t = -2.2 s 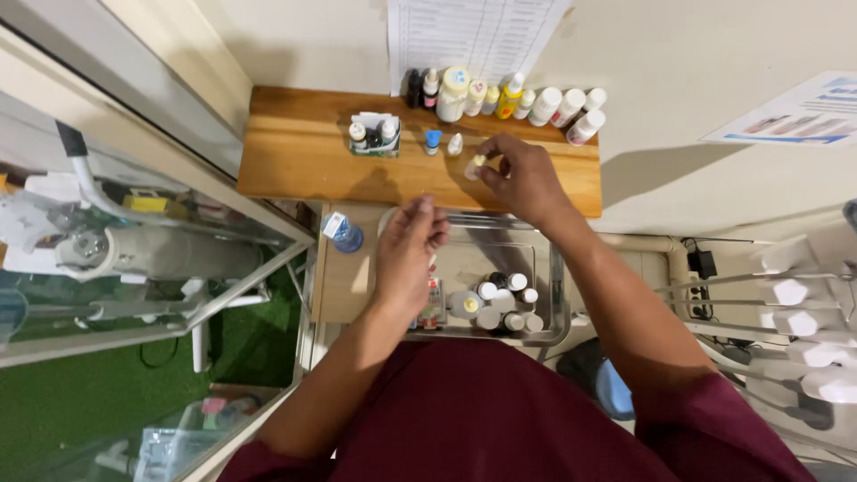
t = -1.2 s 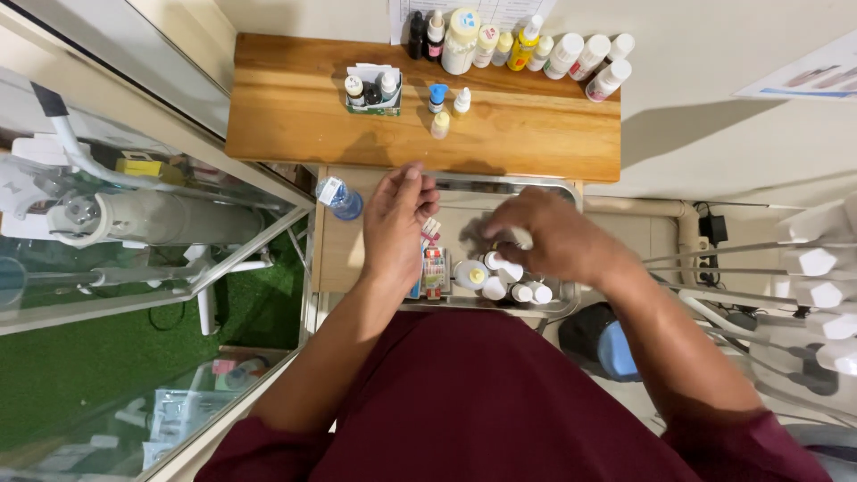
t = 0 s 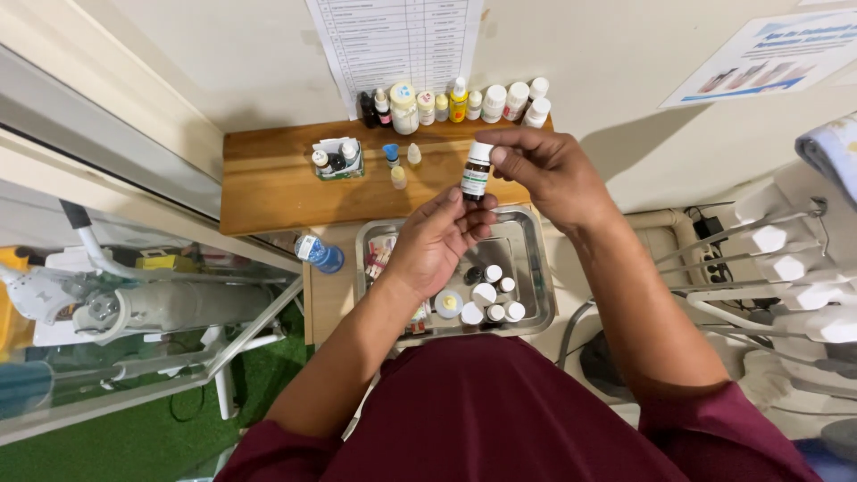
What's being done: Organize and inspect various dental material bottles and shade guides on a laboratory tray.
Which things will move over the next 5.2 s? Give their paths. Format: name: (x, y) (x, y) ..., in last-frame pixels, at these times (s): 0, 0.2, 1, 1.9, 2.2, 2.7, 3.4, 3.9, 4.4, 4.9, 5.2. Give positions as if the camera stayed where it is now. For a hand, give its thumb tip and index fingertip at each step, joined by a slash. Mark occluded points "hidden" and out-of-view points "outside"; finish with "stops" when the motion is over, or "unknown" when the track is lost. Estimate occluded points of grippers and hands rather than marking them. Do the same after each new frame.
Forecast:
brown glass bottle with white-green label: (475, 178) (474, 177) (493, 193) (498, 194) (491, 197) (484, 202) (487, 211) (484, 210) (485, 222) (493, 233) (485, 222)
white screw cap: (481, 153) (478, 151) (498, 167) (503, 166) (505, 172) (501, 181) (502, 188) (502, 176) (541, 178) (534, 208) (534, 185)
left hand: (453, 194)/(478, 189) (452, 190)/(478, 190) (472, 208)/(498, 196) (479, 213)/(490, 189) (491, 215)/(489, 189) (459, 199)/(482, 219) (462, 198)/(504, 221) (459, 198)/(501, 221) (454, 213)/(504, 230) (458, 224)/(505, 234) (453, 217)/(504, 228)
right hand: (495, 155)/(483, 137) (493, 155)/(481, 141) (514, 168)/(500, 153) (516, 167)/(508, 156) (509, 176)/(515, 169) (497, 191)/(500, 179) (507, 195)/(495, 175) (509, 196)/(494, 169) (559, 184)/(544, 162) (549, 212)/(535, 213) (533, 202)/(523, 178)

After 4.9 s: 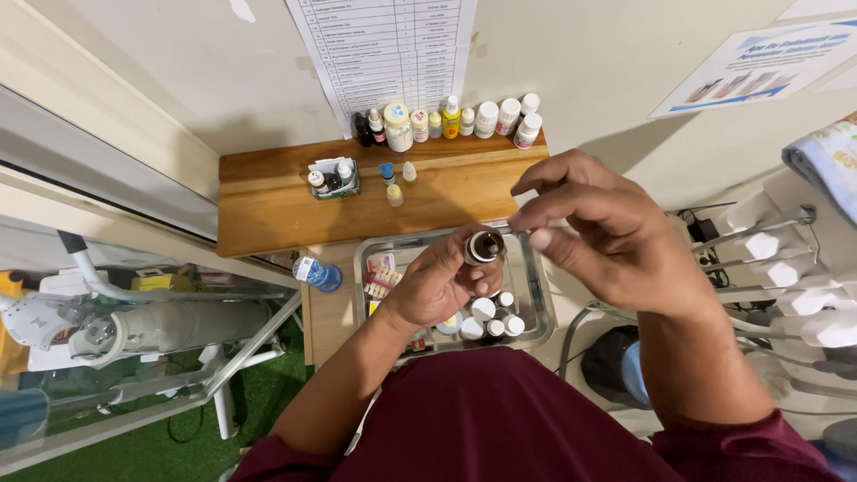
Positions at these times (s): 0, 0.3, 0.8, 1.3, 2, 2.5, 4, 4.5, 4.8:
brown glass bottle with white-green label: (483, 248) (476, 237) (462, 222) (459, 221) (459, 191) (459, 192) (477, 192) (482, 185) (491, 174)
white screw cap: (522, 225) (522, 202) (498, 213) (494, 210) (488, 233) (461, 261) (466, 262) (469, 256) (478, 251)
thin glass pipette: hidden hidden hidden hidden hidden hidden (512, 151) (527, 135) (534, 114)
left hand: (449, 241)/(496, 248) (444, 233)/(495, 242) (433, 226)/(472, 219) (434, 223)/(473, 221) (441, 207)/(462, 184) (436, 203)/(470, 211) (445, 198)/(480, 197) (449, 191)/(484, 182) (459, 181)/(492, 184)
right hand: (538, 229)/(523, 230) (521, 218)/(511, 195) (508, 230)/(518, 207) (504, 226)/(512, 197) (498, 248)/(509, 212) (481, 276)/(480, 253) (535, 119)/(536, 115) (550, 102)/(547, 106) (564, 77)/(556, 88)

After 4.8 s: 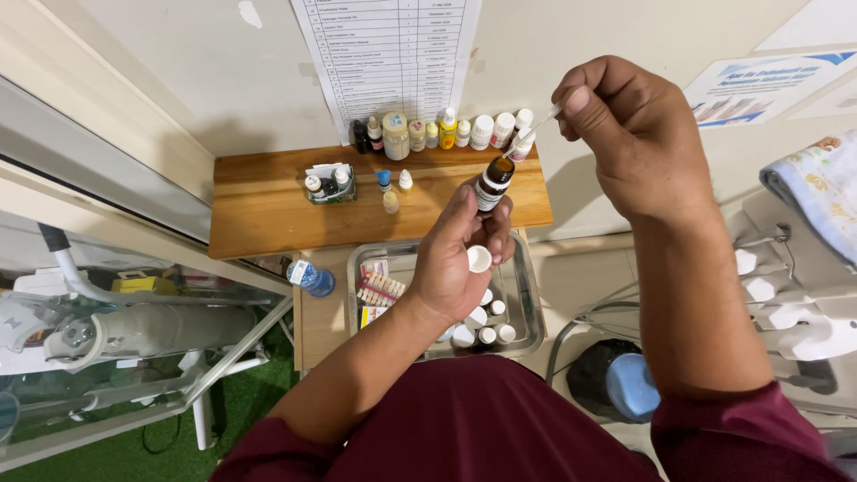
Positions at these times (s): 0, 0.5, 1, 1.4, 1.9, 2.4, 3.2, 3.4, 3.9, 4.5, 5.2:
brown glass bottle with white-green label: (493, 183) (499, 179) (504, 181) (503, 182) (503, 181) (501, 185) (489, 175) (481, 167) (480, 186) (482, 200) (479, 201)
white screw cap: (478, 258) (484, 257) (487, 259) (488, 259) (488, 259) (487, 259) (476, 252) (472, 243) (536, 190) (490, 182) (486, 185)
thin glass pipette: (536, 127) (550, 120) (554, 119) (556, 120) (556, 120) (535, 143) hidden hidden hidden hidden hidden
left hand: (461, 190)/(493, 194) (466, 184)/(501, 188) (468, 186)/(506, 187) (471, 187)/(506, 188) (469, 187)/(504, 191) (470, 188)/(508, 183) (459, 183)/(494, 182) (452, 178)/(481, 180) (452, 195)/(480, 185) (460, 202)/(485, 190) (459, 204)/(485, 191)
right hand: (565, 94)/(558, 104) (590, 81)/(580, 99) (595, 80)/(585, 107) (594, 78)/(585, 100) (592, 78)/(586, 107) (565, 103)/(564, 120) (539, 156)/(528, 132) (485, 272)/(471, 230) (530, 222)/(545, 186) (508, 190)/(481, 161) (499, 160)/(514, 166)

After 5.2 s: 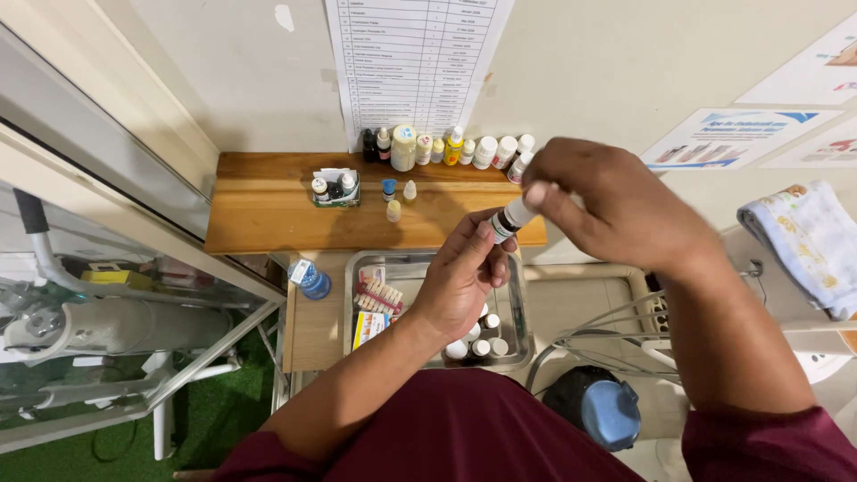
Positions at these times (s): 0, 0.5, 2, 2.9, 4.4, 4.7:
brown glass bottle with white-green label: (503, 225) (505, 227) (416, 223) stops
white screw cap: (520, 210) (521, 212) (416, 211) (422, 218) stops
dark dropper bottle with yellow label: hidden hidden (460, 317) (480, 245) (493, 213) (495, 214)
left hand: (482, 227)/(505, 216) (495, 233)/(507, 218) (376, 246)/(371, 235) (458, 264)/(465, 249) (462, 234)/(496, 232) (469, 237)/(499, 236)
right hand: (531, 187)/(542, 195) (513, 196)/(537, 204) (425, 227)/(413, 215) (501, 239)/(500, 229) (505, 197)/(495, 196) (502, 195)/(492, 201)

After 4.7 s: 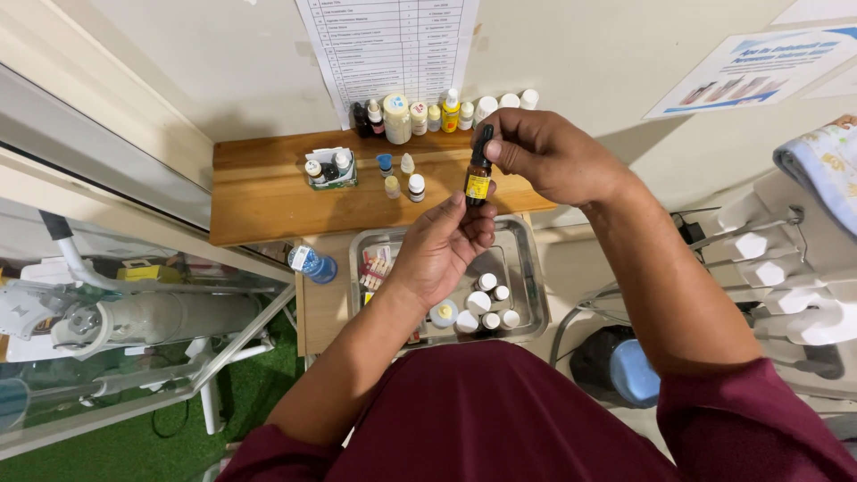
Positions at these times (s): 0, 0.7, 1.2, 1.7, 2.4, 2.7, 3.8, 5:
dark dropper bottle with yellow label: (479, 167) (479, 168) (479, 168) (476, 169) (431, 181) (424, 164) (430, 171) (430, 171)
translucent squeeze bottle with yellow cap: (443, 312) (443, 312) (443, 312) (443, 312) (443, 312) (443, 312) (443, 277) (470, 197)
left hand: (455, 196)/(489, 192) (458, 197)/(489, 192) (447, 193)/(468, 197) (437, 188)/(460, 198) (373, 207)/(387, 201) (375, 209)/(385, 202) (402, 204)/(412, 199) (434, 207)/(482, 218)
right hand: (484, 146)/(476, 153) (484, 150)/(478, 159) (493, 152)/(481, 152) (490, 155)/(478, 156) (440, 184)/(432, 173) (429, 169)/(424, 158) (457, 278)/(442, 263) (487, 162)/(481, 174)

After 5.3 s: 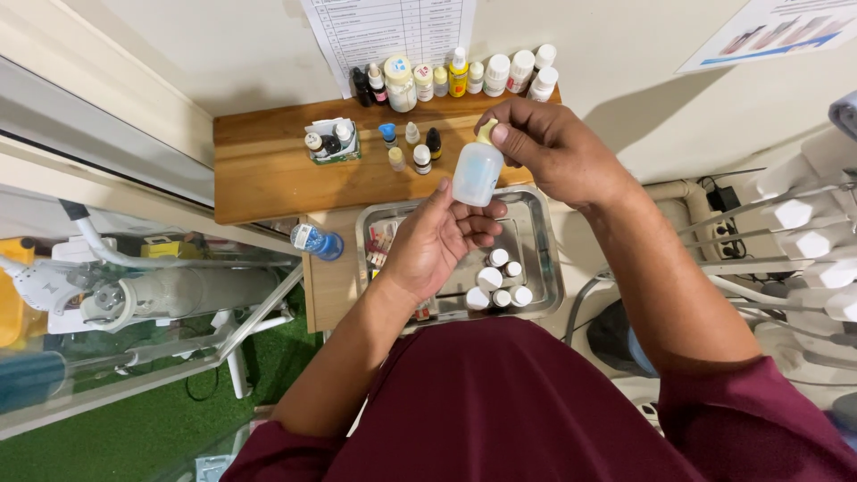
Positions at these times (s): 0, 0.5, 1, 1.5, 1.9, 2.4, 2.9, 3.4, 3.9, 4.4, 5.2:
translucent squeeze bottle with yellow cap: (478, 169) (482, 169) (482, 169) (480, 169) (477, 168) (475, 167) (498, 173) (499, 173) (503, 178) stops
left hand: (440, 181)/(487, 188) (446, 183)/(486, 185) (461, 192)/(469, 178) (473, 203)/(462, 170) (478, 205)/(457, 170) (488, 202)/(456, 170) (478, 196)/(487, 173) (490, 205)/(481, 169) (498, 206)/(504, 182) (486, 198)/(503, 184) (489, 201)/(498, 177)
right hand: (491, 128)/(482, 140) (495, 131)/(480, 133) (498, 130)/(477, 127) (498, 134)/(476, 127) (498, 136)/(477, 128) (504, 142)/(480, 128) (515, 140)/(500, 130) (518, 140)/(504, 124) (527, 147)/(506, 133) stops

